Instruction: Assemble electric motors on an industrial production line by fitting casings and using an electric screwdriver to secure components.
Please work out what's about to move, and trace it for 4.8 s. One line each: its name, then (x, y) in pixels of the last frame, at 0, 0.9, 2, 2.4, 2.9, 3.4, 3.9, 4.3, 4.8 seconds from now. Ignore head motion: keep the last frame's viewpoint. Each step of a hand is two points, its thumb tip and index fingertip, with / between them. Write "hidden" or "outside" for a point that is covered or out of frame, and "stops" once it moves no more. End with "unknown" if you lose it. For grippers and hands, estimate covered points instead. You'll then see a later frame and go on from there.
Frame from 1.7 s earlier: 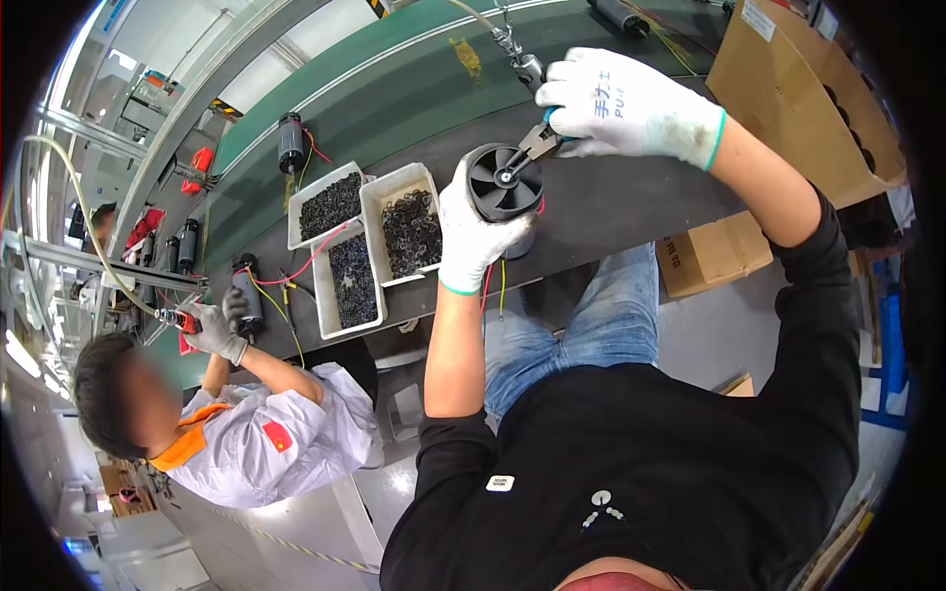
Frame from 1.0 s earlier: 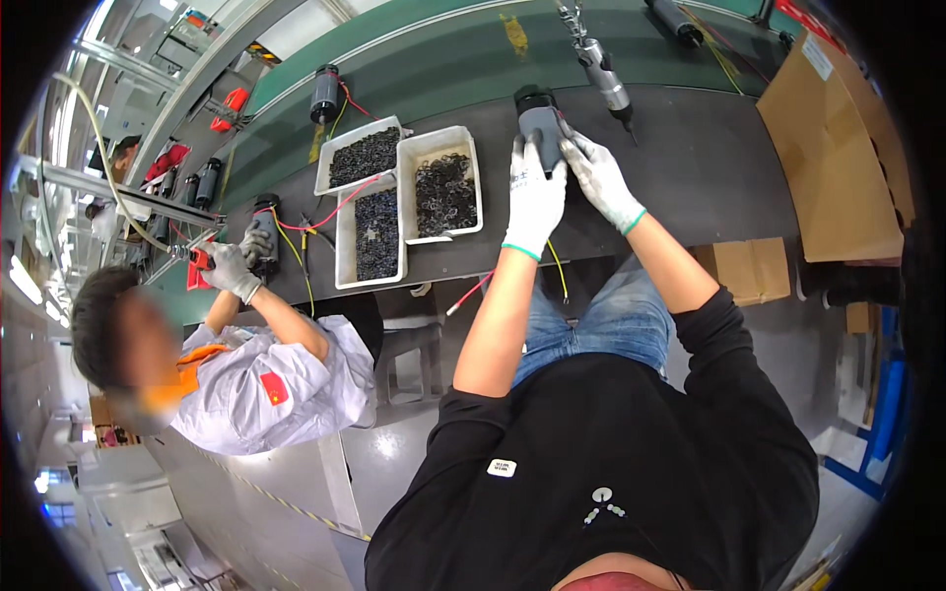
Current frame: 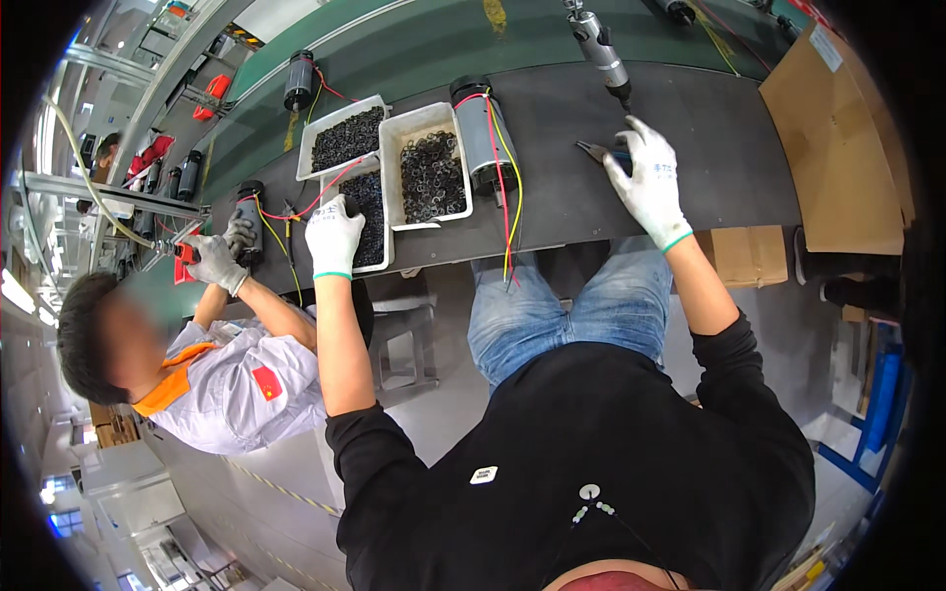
grey cylindrical motor with wires: (482, 137) (482, 137) (482, 137) (494, 133) stops
silver power screwdriver: (600, 53) (645, 86) (592, 111) (595, 101) (586, 103) (566, 103) (576, 99) (576, 94) (559, 100)
left hand: (359, 212)/(344, 201) (459, 221)/(448, 205) (505, 219)/(492, 206) (523, 207)/(503, 207) (533, 187)/(519, 201) (532, 193)/(519, 203) (526, 191)/(516, 208) (532, 191)/(518, 210) (538, 191)/(522, 208)
right hand: (613, 156)/(624, 138) (618, 27)/outside (602, 67)/(566, 23) (564, 85)/(553, 37) (545, 99)/(545, 52) (522, 98)/(524, 56) (522, 95)/(524, 52) (539, 81)/(552, 39) (519, 107)/(521, 60)

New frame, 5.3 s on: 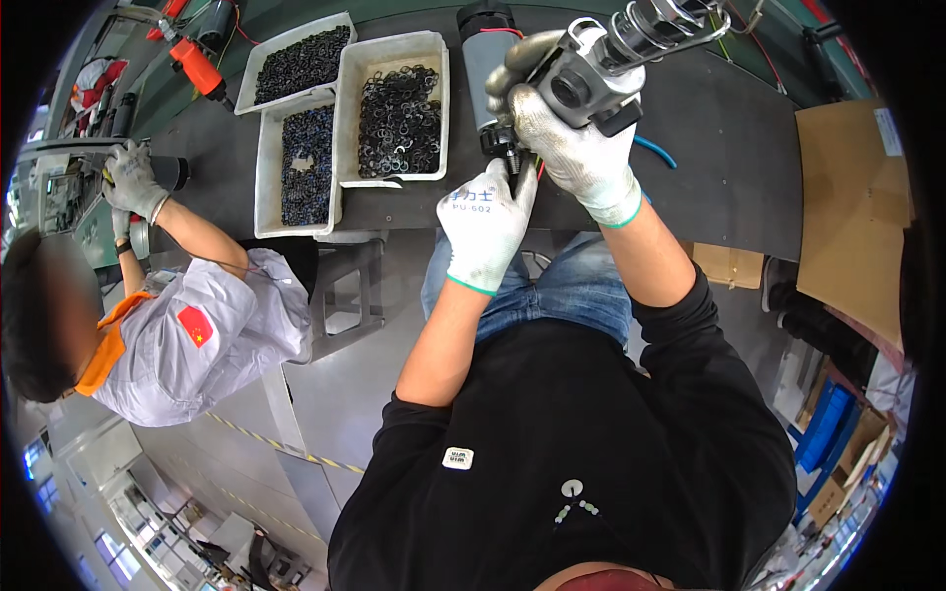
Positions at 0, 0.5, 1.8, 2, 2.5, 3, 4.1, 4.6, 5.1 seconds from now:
silver power screwdriver: (573, 86) (566, 78) (661, 83) (674, 97) (766, 156) (761, 200) (686, 151) (652, 125) (588, 97)
left hand: (532, 170)/(509, 185) (526, 168)/(503, 182) (272, 69)/(263, 64) (289, 63)/(279, 59) (449, 144)/(425, 141) (496, 214)/(463, 209) (510, 158)/(485, 155) (512, 165)/(489, 175) (511, 163)/(490, 178)
right hand: (513, 99)/(509, 51) (508, 92)/(503, 48) (620, 70)/(627, 41) (640, 80)/(650, 52) (824, 147)/(824, 76) (816, 192)/(820, 108) (662, 123)/(678, 80) (618, 102)/(638, 65) (542, 81)/(556, 54)

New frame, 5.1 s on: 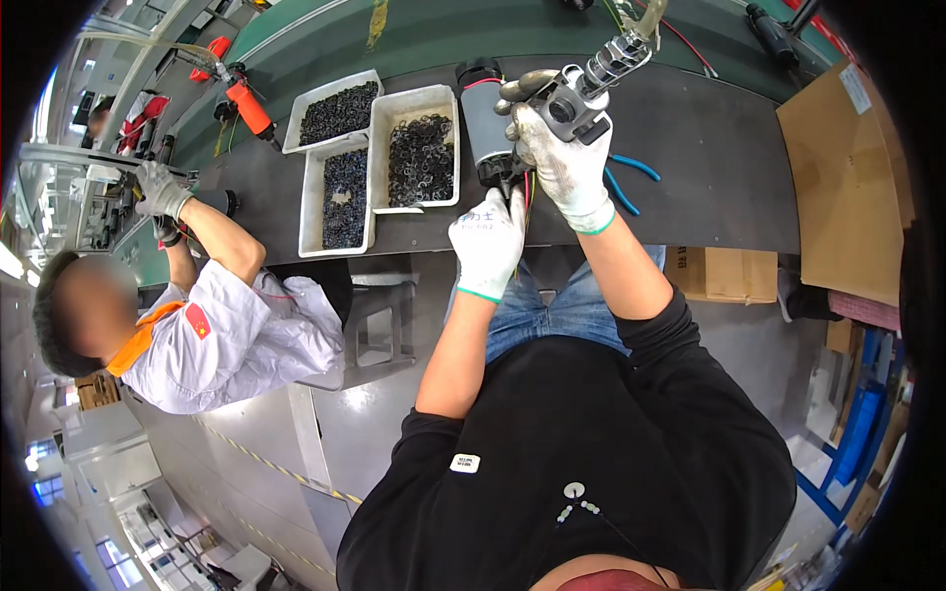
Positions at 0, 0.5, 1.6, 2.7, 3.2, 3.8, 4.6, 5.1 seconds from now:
grey cylindrical motor with wires: (488, 121) (472, 110) (454, 80) (389, 6) (377, 13) stops
grey cylindrical motor with wires: outside outside outside outside outside (408, 45) (526, 124) (508, 109)
silver power screwdriver: (562, 118) (531, 98) (600, 32) stops
left hand: (517, 194)/(501, 210) (506, 183)/(493, 201) (515, 152)/(473, 122) (556, 171)/(533, 145) (561, 175)/(544, 151) (544, 181)/(509, 149) (582, 267)/(589, 282) (570, 271)/(558, 266)
right hand: (517, 109)/(525, 85) (493, 101)/(501, 81) (481, 116)/(515, 88) outside outside (479, 73)/(505, 20) (530, 101)/(539, 83) (498, 98)/(537, 56)

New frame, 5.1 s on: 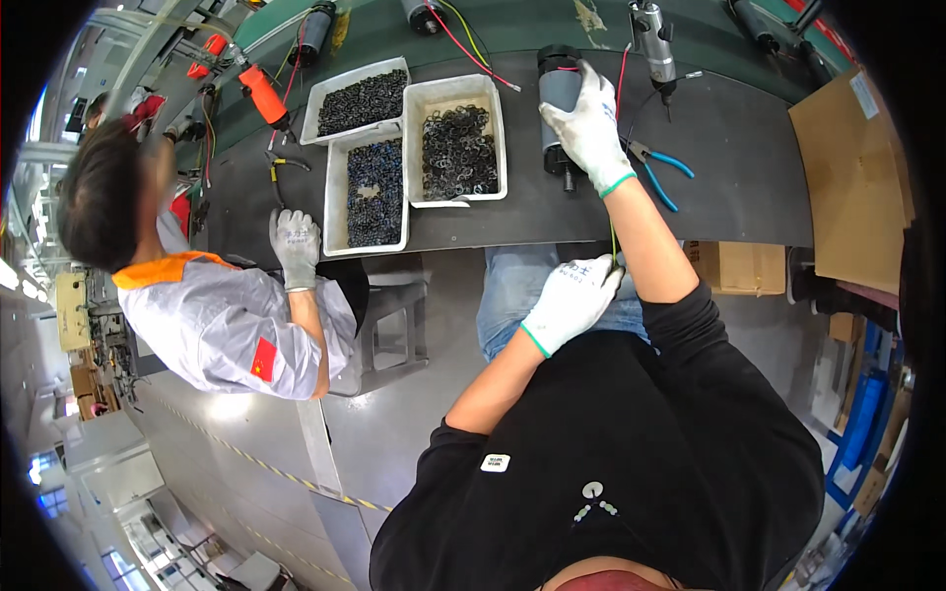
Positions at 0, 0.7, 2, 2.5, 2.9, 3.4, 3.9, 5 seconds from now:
blue-handled pliers: (653, 165) (653, 165) (744, 166) (639, 182) (643, 178) (645, 175) (602, 157) (608, 154)
left hand: (618, 279)/(605, 274) (436, 155)/(431, 146) (432, 156)/(421, 157) (532, 150)/(540, 155) (523, 140)/(526, 139) (455, 147)/(453, 146) (550, 137)/(557, 142) (559, 138)/(567, 147)
right hand: (547, 102)/(586, 63) (635, 172)/(656, 142) (731, 177)/(719, 184) (639, 194)/(645, 178) (634, 195)/(645, 184) (638, 184)/(643, 173) (602, 174)/(614, 166) (611, 173)/(624, 165)

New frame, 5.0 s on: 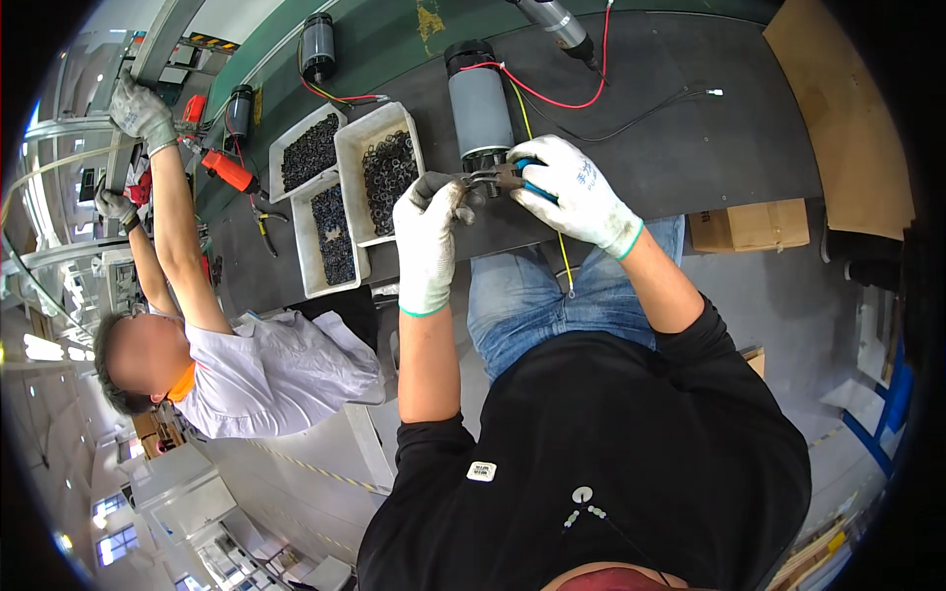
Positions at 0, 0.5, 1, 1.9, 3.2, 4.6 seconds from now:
grey cylindrical motor with wires: (479, 109) (479, 109) (479, 109) (465, 135) (449, 143) (462, 130)
blue-handled pliers: (516, 176) (518, 176) (515, 174) (557, 66) (504, 93) hidden
left hand: (453, 182)/(466, 187) (452, 182)/(464, 186) (451, 176)/(466, 180) (454, 63)/(426, 58) (476, 148)/(399, 107) (329, 214)/(322, 211)
right hand: (522, 196)/(533, 184) (524, 198)/(536, 185) (520, 194)/(532, 179) (553, 71)/(557, 67) (504, 118)/(503, 137) (587, 39)/(605, 8)

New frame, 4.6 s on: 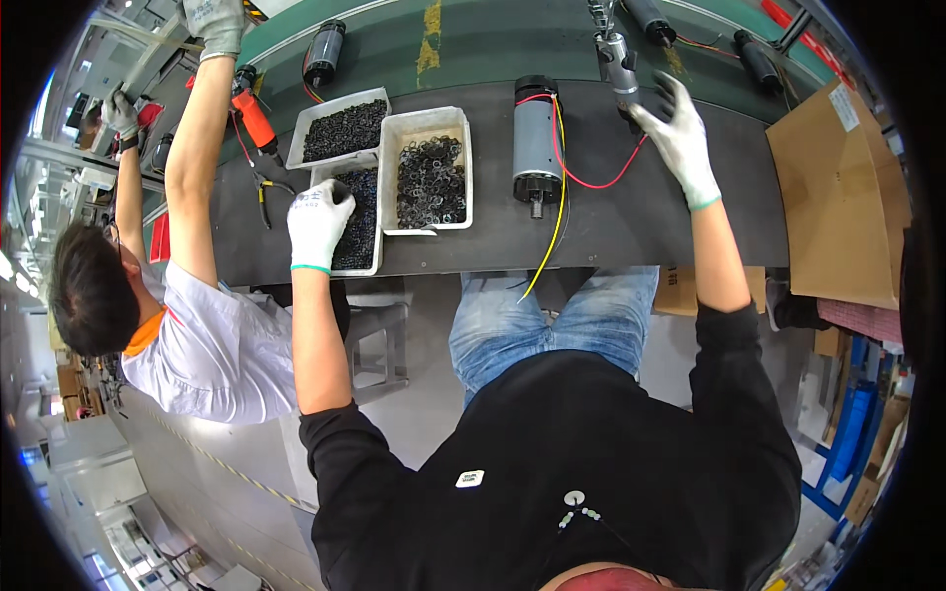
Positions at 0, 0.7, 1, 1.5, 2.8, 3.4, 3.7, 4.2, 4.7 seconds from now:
silver power screwdriver: (619, 71) (662, 106) (656, 124) (659, 139) (614, 149) (621, 143) (610, 138) (598, 153) (593, 148)
left hand: (347, 197)/(340, 192) (495, 224)/(480, 210) (515, 237)/(499, 223) (525, 231)/(515, 220) (560, 219)/(539, 225) (555, 225)/(536, 233) (554, 221)/(534, 234) stops
right hand: (638, 102)/(657, 82) (672, 63)/(640, 17) (685, 93)/(642, 48) (665, 109)/(632, 54) (584, 146)/(594, 98) (592, 139)/(604, 96) (567, 139)/(578, 103) (548, 161)/(560, 119) (553, 158)/(562, 114)

